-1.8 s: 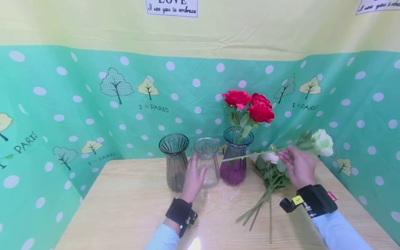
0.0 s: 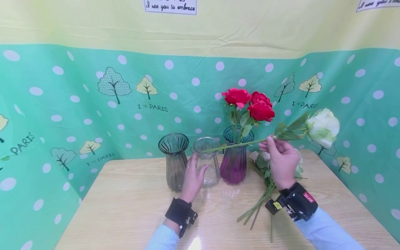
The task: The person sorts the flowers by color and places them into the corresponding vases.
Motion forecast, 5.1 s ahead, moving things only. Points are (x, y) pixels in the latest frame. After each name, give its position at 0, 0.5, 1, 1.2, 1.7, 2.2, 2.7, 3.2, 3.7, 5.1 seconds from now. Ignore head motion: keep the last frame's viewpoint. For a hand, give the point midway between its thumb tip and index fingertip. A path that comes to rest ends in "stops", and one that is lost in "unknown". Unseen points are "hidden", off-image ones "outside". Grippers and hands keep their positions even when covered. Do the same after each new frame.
white rose: (283, 135) (270, 131) (254, 129) (248, 127) (237, 125) (227, 123) (218, 121) (211, 121) (206, 121) (201, 120)
right hand: (266, 137) (254, 135) (237, 137) (235, 137) (224, 134) (218, 135) (210, 134) (206, 135) (203, 134) (199, 138)

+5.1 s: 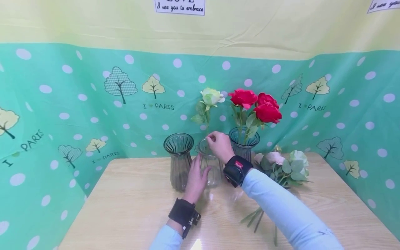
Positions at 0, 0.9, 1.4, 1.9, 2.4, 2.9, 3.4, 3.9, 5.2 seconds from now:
right hand: (204, 138) (225, 134) (250, 137) (272, 143) (289, 159) (288, 177) (285, 182) (285, 184) (283, 176)

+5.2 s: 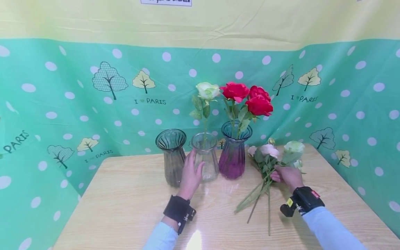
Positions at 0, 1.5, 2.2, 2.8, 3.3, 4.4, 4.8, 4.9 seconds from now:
white rose: (279, 169) (284, 142) (285, 139) (278, 133) (267, 129) (235, 123) (232, 123) (231, 123)
right hand: (276, 169) (277, 140) (271, 138) (261, 134) (250, 131) (221, 129) (217, 129) (217, 129)

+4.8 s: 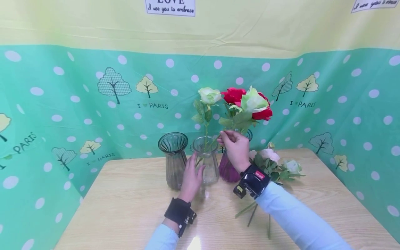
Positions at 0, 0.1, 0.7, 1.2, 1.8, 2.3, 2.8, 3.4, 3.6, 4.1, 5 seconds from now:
white rose: (233, 127) (232, 127) (223, 125) (211, 123) (208, 123) (206, 123) (198, 120) (193, 121) stops
right hand: (218, 132) (218, 132) (213, 133) (206, 134) (202, 134) (200, 133) (200, 137) (203, 137) (208, 137) (230, 146) (282, 169)

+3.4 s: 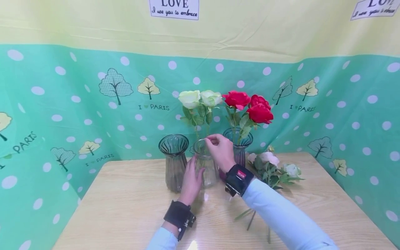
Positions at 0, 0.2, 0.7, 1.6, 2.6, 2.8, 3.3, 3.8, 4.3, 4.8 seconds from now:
white rose: (276, 185) (276, 185) (276, 185) (276, 185) (276, 186) (276, 186) (278, 184) (285, 177) (287, 164) (288, 152)
right hand: (204, 139) (209, 139) (231, 148) (282, 171) (276, 188) (274, 187) (275, 185) (284, 176) (289, 161) (285, 151)

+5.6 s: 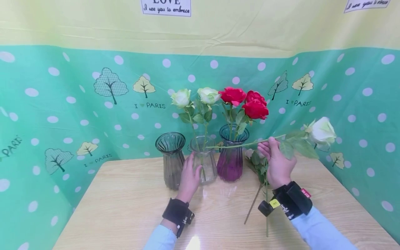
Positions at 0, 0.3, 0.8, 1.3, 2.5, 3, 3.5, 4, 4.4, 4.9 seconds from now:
white rose: (277, 138) (272, 136) (263, 133) (251, 130) (224, 129) (215, 128) (210, 128) (206, 127) (204, 126) (203, 125)
right hand: (270, 138) (264, 135) (252, 134) (242, 131) (212, 134) (207, 137) (204, 139) (201, 140) stops

